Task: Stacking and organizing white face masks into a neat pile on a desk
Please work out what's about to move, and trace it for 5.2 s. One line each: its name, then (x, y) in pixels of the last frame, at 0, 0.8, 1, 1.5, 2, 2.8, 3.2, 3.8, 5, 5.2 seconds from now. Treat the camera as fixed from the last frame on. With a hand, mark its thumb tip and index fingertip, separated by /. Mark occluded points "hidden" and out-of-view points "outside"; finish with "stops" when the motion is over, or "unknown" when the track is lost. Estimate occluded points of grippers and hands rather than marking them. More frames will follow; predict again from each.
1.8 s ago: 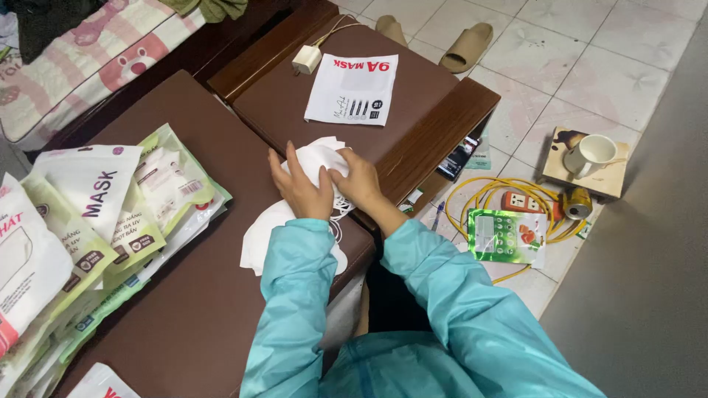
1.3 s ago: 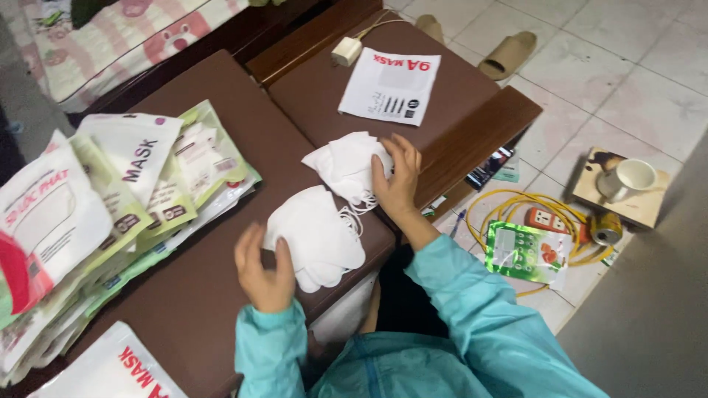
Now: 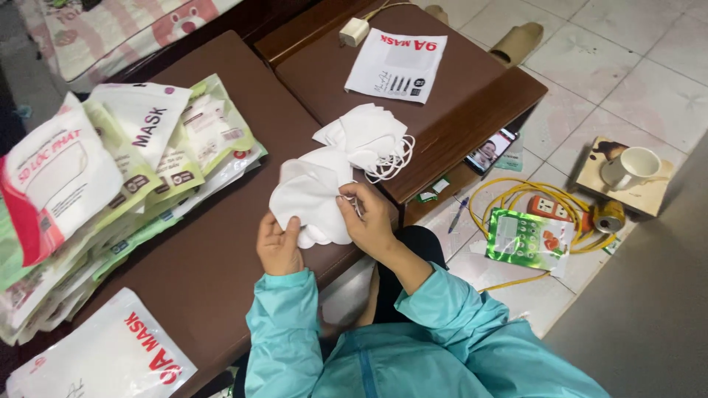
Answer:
white face mask: (308, 199) (291, 209) (295, 210) hidden hidden hidden hidden hidden hidden hidden
white face mask: hidden (326, 182) (335, 133) (289, 209) (288, 203) (283, 219) (267, 228) hidden hidden hidden
white face mask: hidden hidden hidden hidden hidden (321, 177) (312, 166) (285, 219) (274, 224) (274, 225)
left hand: (294, 217)/(277, 208) (268, 210)/(264, 208) (269, 212)/(255, 204) (271, 208)/(256, 198) (264, 217)/(245, 205) (263, 225)/(257, 214) (247, 236)/(239, 226) (250, 229)/(250, 219) (249, 230)/(242, 223) (250, 230)/(243, 223)
right hand: (339, 198)/(340, 190) (336, 178)/(337, 178) (357, 132)/(354, 130) (306, 195)/(315, 194) (312, 181)/(309, 178) (331, 191)/(337, 169) (332, 159)/(336, 151) (296, 198)/(298, 187) (320, 177)/(324, 153) (320, 176)/(321, 161)

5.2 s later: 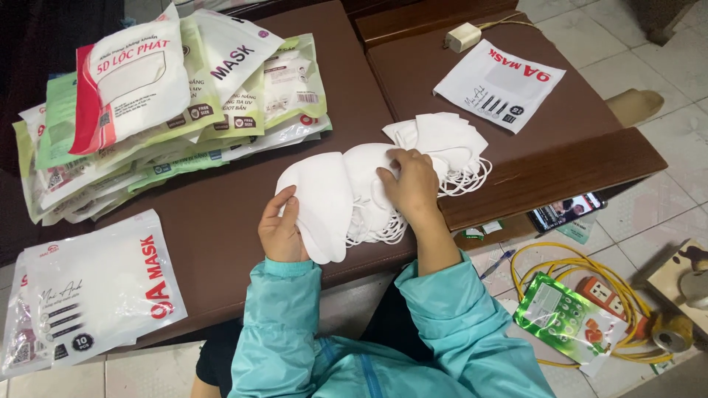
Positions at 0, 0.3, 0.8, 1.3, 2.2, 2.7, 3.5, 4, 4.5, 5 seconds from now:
white face mask: (370, 174) (370, 174) (370, 174) (370, 174) (370, 174) (375, 174) (383, 154) (339, 194) (325, 207) (324, 205)
white face mask: hidden hidden hidden hidden hidden hidden hidden hidden (376, 174) (398, 141)
left hand: (295, 199)/(291, 190) (294, 200)/(291, 190) (294, 199)/(290, 190) (294, 199)/(291, 190) (296, 199)/(293, 190) (295, 199)/(293, 190) (295, 200)/(292, 192) (301, 196)/(296, 188) (297, 198)/(277, 183) (297, 199)/(296, 191)
right hand: (382, 171)/(389, 156) (373, 165)/(382, 146) (376, 165)/(390, 138) (392, 162)/(397, 150) (387, 170)/(397, 150) (389, 172)/(396, 161) (418, 134)/(419, 131) (362, 164)/(367, 156) (383, 169)/(399, 145) (433, 126)/(439, 127)

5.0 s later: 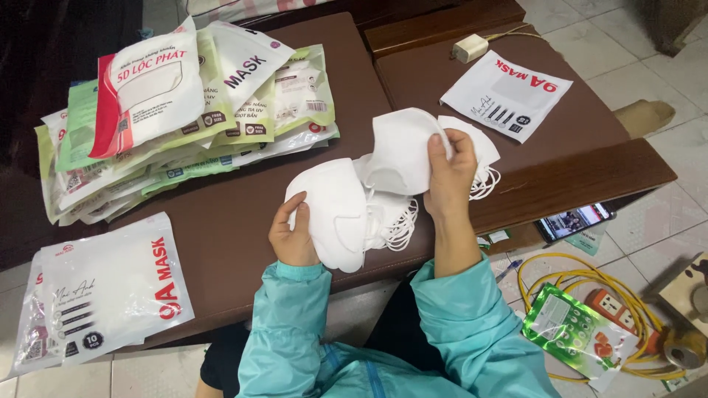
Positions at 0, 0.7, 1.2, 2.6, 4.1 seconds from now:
white face mask: (404, 149) (335, 216) (336, 215) hidden hidden
white face mask: hidden (381, 179) (381, 179) (343, 211) (335, 212)
right hand: (438, 135)/(444, 136) (386, 174)/(398, 155) (386, 175)/(402, 158) (376, 162)/(381, 153) (448, 136)/(453, 138)

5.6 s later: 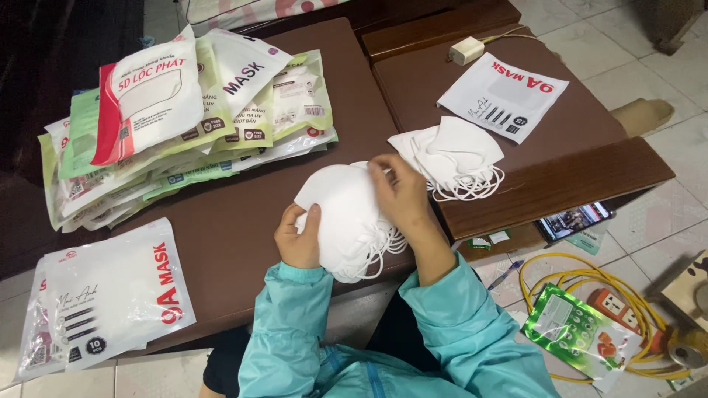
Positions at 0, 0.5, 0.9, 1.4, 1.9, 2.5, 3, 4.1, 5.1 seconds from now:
white face mask: hidden hidden (390, 168) (350, 208) (334, 217) (330, 216) hidden hidden hidden
white face mask: hidden hidden hidden hidden hidden (396, 146) (341, 213) (328, 209) (322, 204)
left hand: (315, 208)/(312, 208) (308, 206)/(281, 191) (307, 208)/(305, 198) (308, 209)/(317, 202) (309, 206)/(300, 202) (309, 207)/(305, 198) (312, 209)/(314, 201) (311, 209)/(307, 199) (306, 209)/(304, 201)
right hand: (373, 166)/(373, 161) (383, 183)/(391, 159) (413, 150)/(417, 144) (377, 166)/(379, 157) (379, 187)/(392, 161) (429, 143)/(434, 142) (356, 181)/(359, 173) (379, 190)/(397, 159) (423, 147)/(431, 140)

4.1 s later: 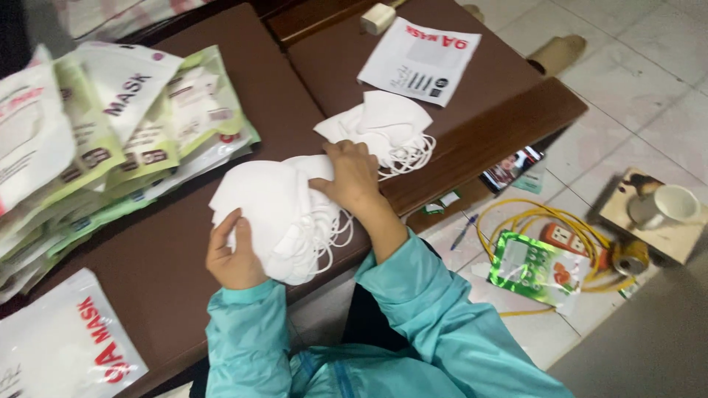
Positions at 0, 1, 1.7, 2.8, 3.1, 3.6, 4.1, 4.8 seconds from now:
pile of white face masks: (319, 199) (319, 199) (319, 199) (319, 199) (319, 199) (319, 199) (319, 199) (299, 223)
white face mask: hidden (310, 145) (251, 216) (265, 216) (252, 208) hidden hidden hidden
white face mask: hidden hidden hidden (334, 128) (310, 162) (281, 213) (275, 210) (233, 215)
left hand: (244, 220)/(236, 211) (237, 222)/(233, 214) (227, 222)/(218, 211) (247, 220)/(240, 210) (241, 216)/(243, 209) (245, 219)/(249, 217) (228, 231)/(243, 222) (203, 222)/(212, 216)
right hand: (313, 183)/(325, 146) (344, 130)/(351, 120) (315, 154)/(310, 136) (353, 126)/(372, 105) (330, 142)/(341, 129) (294, 182)/(302, 169) (290, 181)/(299, 166) (297, 183)/(310, 151)

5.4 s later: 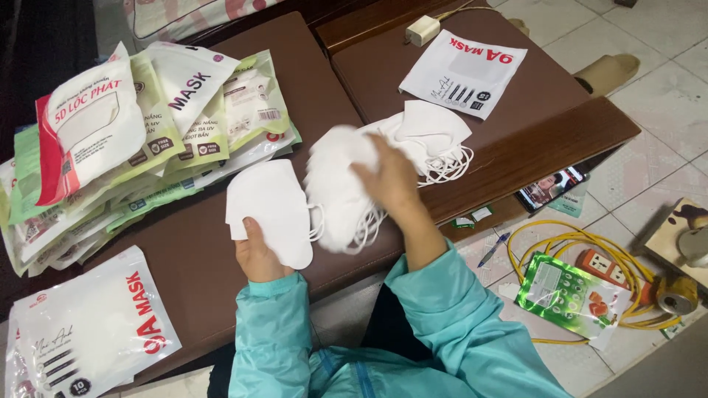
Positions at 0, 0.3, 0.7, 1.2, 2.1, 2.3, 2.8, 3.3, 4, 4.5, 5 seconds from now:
pile of white face masks: (343, 188) (358, 164) (360, 155) stops
white face mask: (271, 210) (289, 212) (294, 214) hidden hidden hidden hidden hidden hidden hidden hidden
white face mask: hidden (365, 148) (381, 136) (316, 197) (293, 213) (292, 213) (292, 214) (293, 214) hidden hidden hidden
white face mask: hidden hidden hidden hidden (354, 184) (359, 179) (359, 182) (368, 184) (306, 219) (303, 216) hidden
white face mask: hidden hidden hidden hidden hidden hidden hidden hidden (362, 151) (359, 146) (309, 200)
left hand: (244, 211)/(249, 205) (274, 217)/(254, 213) (281, 218)/(280, 206) (267, 220)/(279, 204) (278, 220)/(276, 209) (276, 220)/(274, 208) (277, 220)/(276, 209) (265, 219)/(277, 210) (289, 222)/(287, 209) (285, 219)/(284, 207) (259, 229)/(276, 214)
right hand: (355, 168)/(368, 138) (386, 141)/(389, 134) (411, 127)/(413, 120) (351, 162)/(351, 152) (363, 173)/(362, 168) (371, 171)/(385, 145) (368, 176)/(386, 146) (357, 168)/(359, 153) (380, 161)/(395, 127) (407, 136)/(408, 134) (355, 171)/(354, 164)

